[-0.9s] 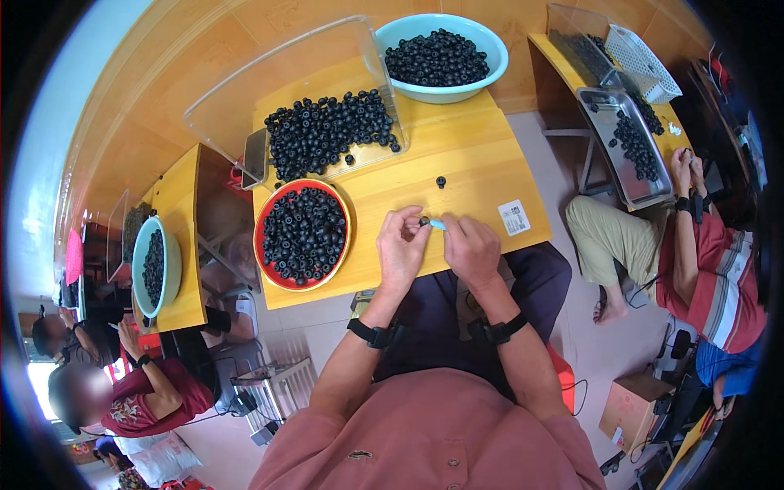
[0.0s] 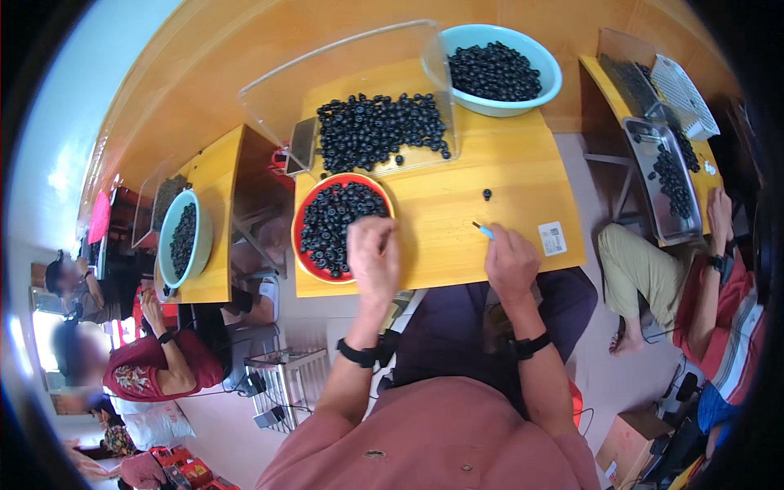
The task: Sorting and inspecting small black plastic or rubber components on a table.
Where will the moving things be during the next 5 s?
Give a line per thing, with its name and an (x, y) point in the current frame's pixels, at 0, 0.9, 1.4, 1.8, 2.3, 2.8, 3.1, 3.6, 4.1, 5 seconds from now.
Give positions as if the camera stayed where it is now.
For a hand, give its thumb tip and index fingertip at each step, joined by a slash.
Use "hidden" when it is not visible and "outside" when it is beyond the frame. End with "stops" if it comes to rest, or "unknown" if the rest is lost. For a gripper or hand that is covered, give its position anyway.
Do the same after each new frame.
light blue craft knife: (488, 233) (508, 224) (482, 233) (482, 233) (487, 225) (481, 233) (493, 224) (488, 212) (507, 220) (507, 220)
round red tray with gold rim: (342, 228) (342, 228) (342, 228) (342, 228) (342, 228) (342, 228) (342, 228) (347, 225) (351, 236) (544, 167)
small black component: (486, 194) (470, 217) (471, 224) (468, 227) (465, 219) (443, 227) hidden hidden hidden hidden
batch of small black components: (337, 224) (337, 224) (337, 224) (337, 224) (337, 224) (337, 224) (337, 224) (347, 226) (352, 236) (544, 167)
left hand: (390, 232)/(390, 222) (475, 222)/(472, 212) (468, 231)/(465, 214) (468, 233)/(459, 213) (465, 225)/(461, 213) (444, 231)/(442, 224) (361, 217)/(369, 200) (311, 253)/(297, 245) (320, 274)/(320, 256) (465, 225)/(469, 203)
right hand: (497, 236)/(496, 227) (511, 231)/(512, 221) (491, 238)/(492, 229) (490, 236)/(491, 229) (496, 231)/(497, 225) (490, 234)/(489, 231) (500, 227)/(499, 221) (497, 221)/(497, 202) (488, 246)/(491, 228) (591, 214)/(580, 208)

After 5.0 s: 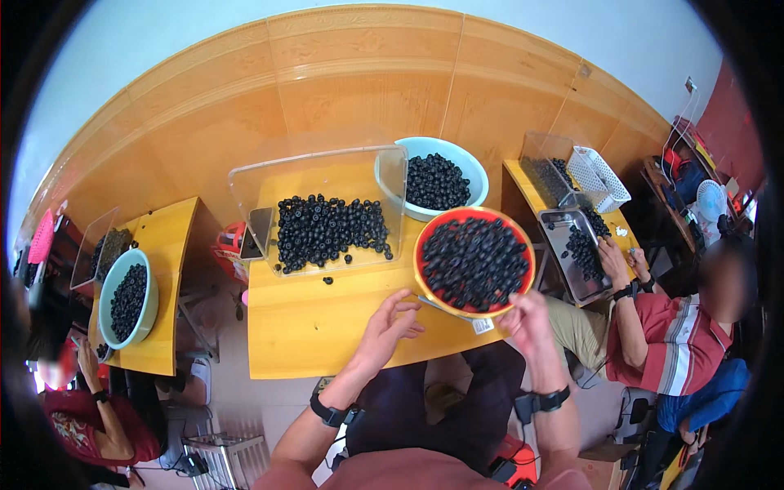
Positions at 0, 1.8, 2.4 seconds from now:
round red tray with gold rim: (474, 262) (509, 161) (333, 339)
left hand: (409, 314)/(410, 296) (353, 346)/(354, 343) (294, 364)/(275, 341)
right hand: (514, 294)/(504, 290) (537, 189)/(536, 183) (377, 368)/(371, 361)

